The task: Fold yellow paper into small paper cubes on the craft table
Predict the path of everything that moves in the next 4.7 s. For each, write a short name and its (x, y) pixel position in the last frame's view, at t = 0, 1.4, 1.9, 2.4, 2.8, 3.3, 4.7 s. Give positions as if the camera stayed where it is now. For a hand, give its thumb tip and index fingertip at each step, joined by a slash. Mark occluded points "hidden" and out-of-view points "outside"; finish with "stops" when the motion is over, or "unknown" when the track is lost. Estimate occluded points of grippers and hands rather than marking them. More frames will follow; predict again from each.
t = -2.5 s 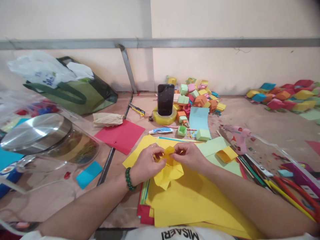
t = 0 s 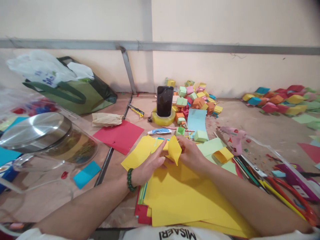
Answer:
small yellow origami paper: (173, 151) (169, 166) (169, 165) (168, 169) (169, 152) (167, 149) (166, 152)
left hand: (164, 155)/(167, 139) (157, 142)/(170, 142) unknown
right hand: (173, 151)/(171, 148) (177, 153)/(165, 146) (173, 151)/(167, 147) (176, 153)/(166, 148) (176, 149)/(170, 140) (167, 153)/(172, 162) (172, 148)/(169, 146)

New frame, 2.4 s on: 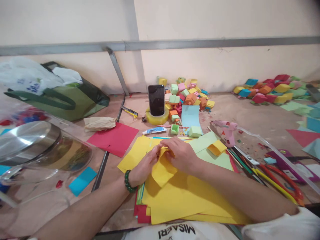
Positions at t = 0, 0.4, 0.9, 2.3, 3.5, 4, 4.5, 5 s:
small yellow origami paper: (163, 167) (163, 151) (162, 148) (161, 151) (161, 153) (163, 152) (160, 157) (159, 160)
left hand: (157, 146)/(168, 145) (157, 154)/(169, 144) (159, 147)/(158, 140) (154, 152)/(159, 151) (152, 159)/(158, 151) (151, 158)/(154, 155) (151, 158)/(153, 159) (154, 161)/(156, 162)
right hand: (171, 151)/(161, 147) (171, 147)/(164, 138) (162, 152)/(167, 160) (166, 147)/(163, 144) (169, 152)/(165, 154) (174, 150)/(167, 154) (171, 158)/(166, 163) (169, 161)/(163, 165)

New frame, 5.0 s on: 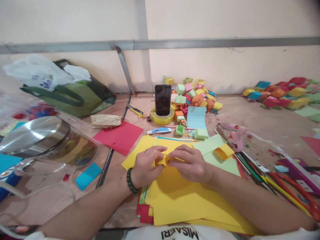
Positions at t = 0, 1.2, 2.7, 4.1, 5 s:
small yellow origami paper: (165, 161) (169, 164) stops
left hand: (158, 161)/(161, 163) (159, 162)/(160, 158) (167, 163)/(169, 154) (164, 163)/(163, 162) (161, 163)/(165, 163)
right hand: (175, 163)/(169, 166) (170, 163)/(159, 152) (171, 155)/(164, 150) (169, 158)/(163, 143) (172, 159)/(162, 149)

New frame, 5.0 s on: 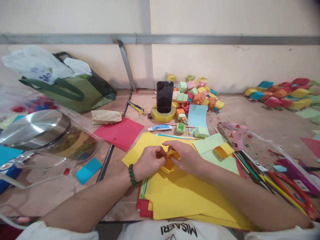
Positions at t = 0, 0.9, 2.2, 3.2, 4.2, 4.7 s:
small yellow origami paper: (170, 159) (169, 152) (165, 147) (164, 150) (164, 153) (164, 153)
left hand: (162, 159)/(165, 160) (160, 151)/(161, 150) (158, 148)/(159, 149) (163, 149)/(167, 150) (162, 150)/(169, 146) (163, 149)/(168, 146)
right hand: (173, 156)/(162, 146) (171, 153)/(170, 151) (170, 149)/(171, 146) (167, 150)/(168, 149) (170, 147)/(169, 149) (170, 148)/(171, 149)

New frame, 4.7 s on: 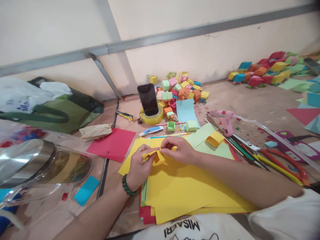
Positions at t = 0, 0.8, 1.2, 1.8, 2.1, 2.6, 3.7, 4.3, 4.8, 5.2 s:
small yellow origami paper: (156, 157) (160, 160) (162, 161) (162, 163) (161, 159) (163, 162) (163, 163) (160, 158) (162, 157) (165, 158)
left hand: (155, 152)/(160, 148) (161, 156)/(157, 166) (161, 159)/(157, 168) (161, 158)/(162, 165) (157, 156)/(159, 163) (158, 157)/(163, 158) (157, 160)/(160, 141) (157, 151)/(161, 138) (156, 152)/(163, 140) (157, 156)/(163, 139)
right hand: (161, 150)/(162, 151) (160, 157)/(165, 157) (158, 158)/(163, 154) (158, 151)/(160, 151) (161, 151)/(164, 152) (158, 157)/(164, 154) (166, 158)/(166, 162) (163, 151)/(162, 154) (167, 151)/(165, 154) (170, 150)/(166, 153)

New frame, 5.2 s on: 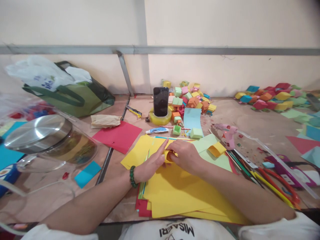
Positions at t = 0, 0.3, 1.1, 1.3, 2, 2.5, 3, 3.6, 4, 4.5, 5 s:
small yellow origami paper: (169, 157) (167, 155) (167, 151) (167, 152) (167, 152) (164, 148) (164, 150) (162, 149) (163, 148) (162, 149) (159, 151)
left hand: (165, 152)/(169, 140) (164, 148)/(173, 143) (171, 158)/(169, 141) (169, 157)/(170, 143) (170, 159)/(169, 143) (168, 153)/(167, 140) (167, 154)/(167, 141) (166, 154)/(166, 142) (166, 156)/(166, 139) stops
right hand: (173, 151)/(169, 153) (173, 151)/(166, 151) (174, 150)/(168, 150) (172, 149)/(168, 153) (171, 149)/(168, 151) (169, 144)/(167, 144) (162, 151)/(168, 154) (162, 152)/(163, 153) (165, 152)/(164, 153) (164, 155)/(164, 154) (159, 162)/(163, 159)

